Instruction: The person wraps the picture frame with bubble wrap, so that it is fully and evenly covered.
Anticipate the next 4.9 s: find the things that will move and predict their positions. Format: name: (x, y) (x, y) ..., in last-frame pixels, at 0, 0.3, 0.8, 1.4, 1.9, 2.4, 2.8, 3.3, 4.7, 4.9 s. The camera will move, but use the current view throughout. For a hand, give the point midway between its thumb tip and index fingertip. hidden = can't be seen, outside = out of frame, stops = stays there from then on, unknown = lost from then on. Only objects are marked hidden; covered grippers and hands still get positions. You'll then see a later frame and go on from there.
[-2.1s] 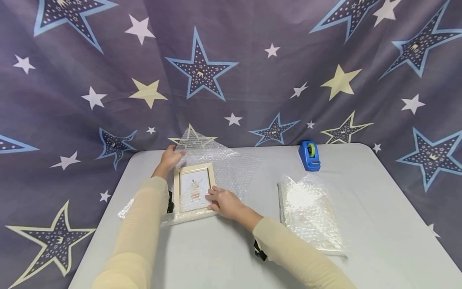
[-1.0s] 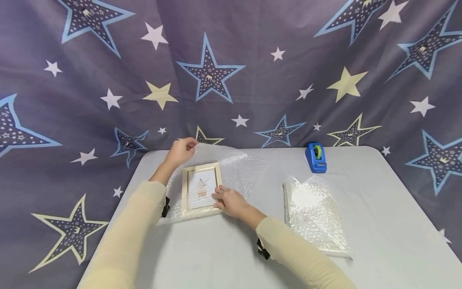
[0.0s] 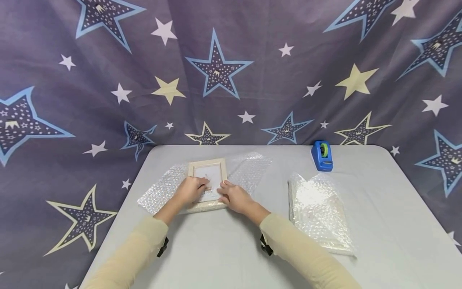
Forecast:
left hand: (203, 183) (204, 186) (206, 192) stops
right hand: (214, 194) (214, 194) (214, 193) (214, 195) (229, 183) (260, 170) (254, 170) (254, 162) (228, 147) (212, 156)

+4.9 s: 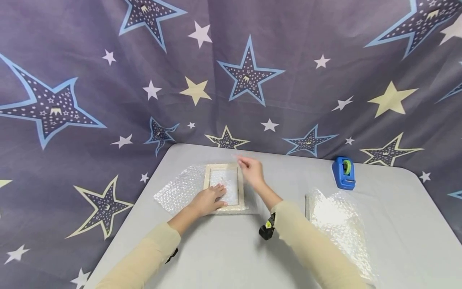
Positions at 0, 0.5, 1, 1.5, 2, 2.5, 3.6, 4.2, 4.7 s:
right hand: (233, 159) (213, 174) (212, 173) (213, 174) (213, 173) (214, 174) (226, 187) (224, 184) (222, 183)

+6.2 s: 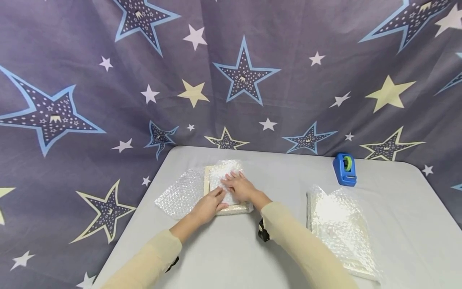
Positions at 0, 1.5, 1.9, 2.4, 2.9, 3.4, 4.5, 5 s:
clear bubble wrap sheet: (215, 189) (215, 188) (216, 188) (217, 189) (216, 189) (220, 188) (226, 187) (227, 187)
left hand: (222, 198) (222, 196) (221, 193) (176, 188) (159, 196) (177, 178) (221, 183) (224, 185)
right hand: (220, 184) (228, 190) (225, 194) (226, 193) (227, 193) (227, 192) (228, 194) (231, 190)

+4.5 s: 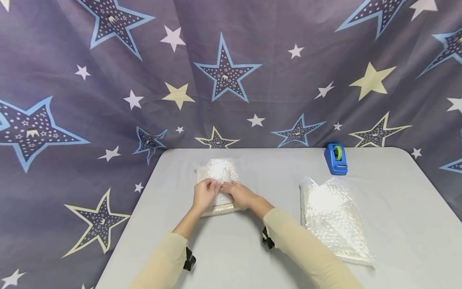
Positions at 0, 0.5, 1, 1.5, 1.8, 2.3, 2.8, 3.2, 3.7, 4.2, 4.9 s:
left hand: (212, 183) (216, 185) (218, 190) (219, 194) stops
right hand: (220, 193) (223, 189) (227, 187) (243, 183) (261, 177) (302, 162) (328, 158) (339, 158) (337, 165) stops

